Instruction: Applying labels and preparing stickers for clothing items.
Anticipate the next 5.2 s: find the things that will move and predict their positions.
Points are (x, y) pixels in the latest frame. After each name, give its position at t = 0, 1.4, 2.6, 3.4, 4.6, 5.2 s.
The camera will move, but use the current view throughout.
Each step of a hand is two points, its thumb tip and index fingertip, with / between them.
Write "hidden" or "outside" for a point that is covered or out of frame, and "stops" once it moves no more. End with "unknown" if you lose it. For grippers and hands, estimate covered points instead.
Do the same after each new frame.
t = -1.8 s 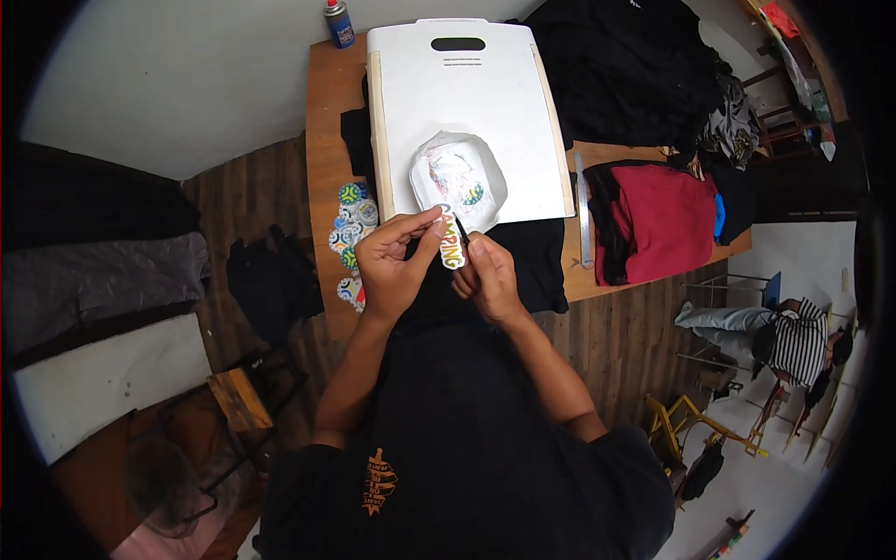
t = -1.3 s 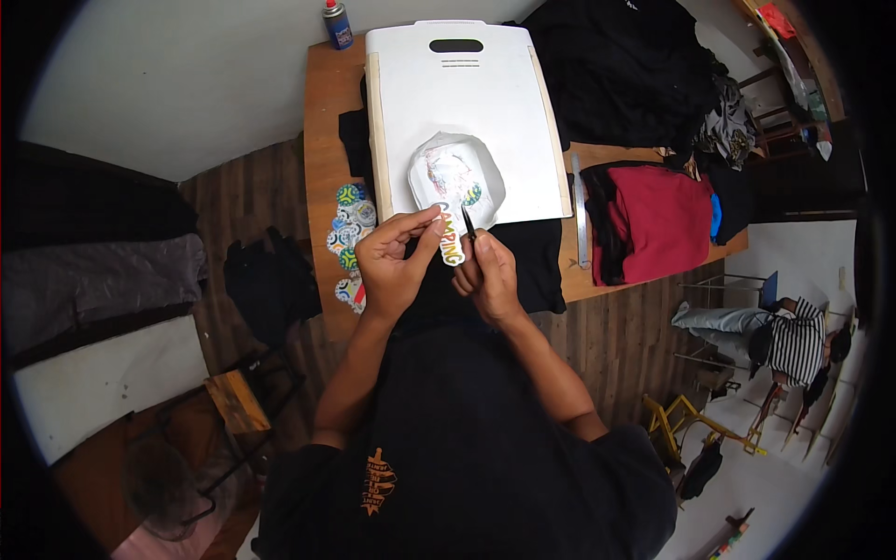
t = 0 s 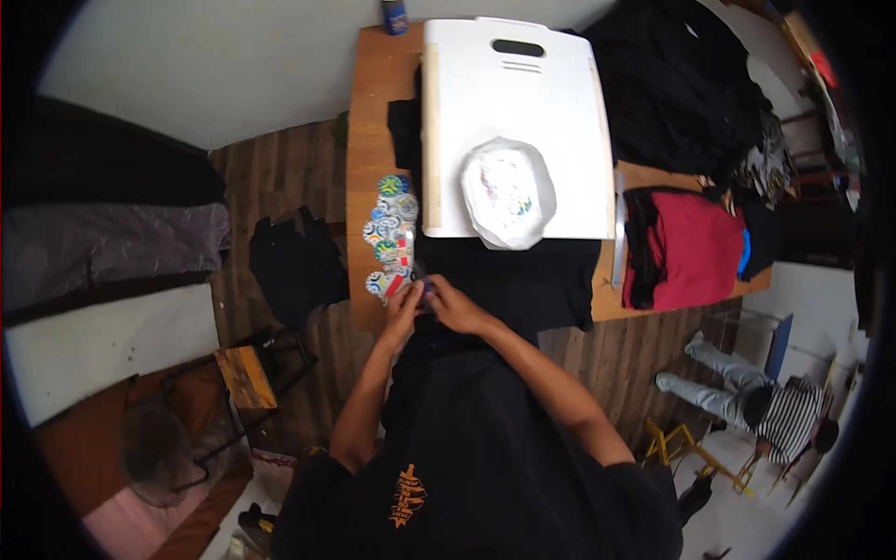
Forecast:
left hand: (409, 281)/(412, 279) (449, 320)/(461, 306) (442, 341)/(439, 325) (492, 342)/(485, 340) (443, 323)/(414, 311) (425, 345)/(413, 333)
right hand: (425, 291)/(422, 279) (517, 320)/(523, 299) (492, 309)/(480, 297) (511, 318)/(506, 310) (524, 326)/(517, 317) (566, 292)/(566, 277)

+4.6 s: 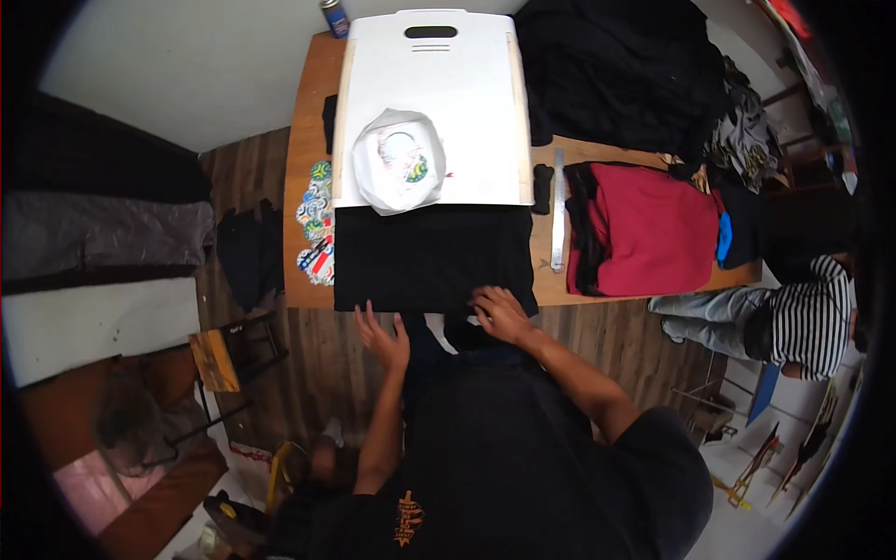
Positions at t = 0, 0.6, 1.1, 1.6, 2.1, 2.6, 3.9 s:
left hand: (390, 311)/(361, 298) (375, 335)/(364, 322) (393, 306)/(380, 280) (378, 320)/(367, 301) (369, 353)/(361, 339) (382, 327)/(373, 294) (364, 274)/(364, 261)
right hand: (476, 317)/(470, 308) (520, 281)/(520, 265) (497, 274)/(496, 250) (490, 320)/(487, 305) (525, 314)/(532, 296) (513, 310)/(518, 304) (441, 179)/(446, 171)

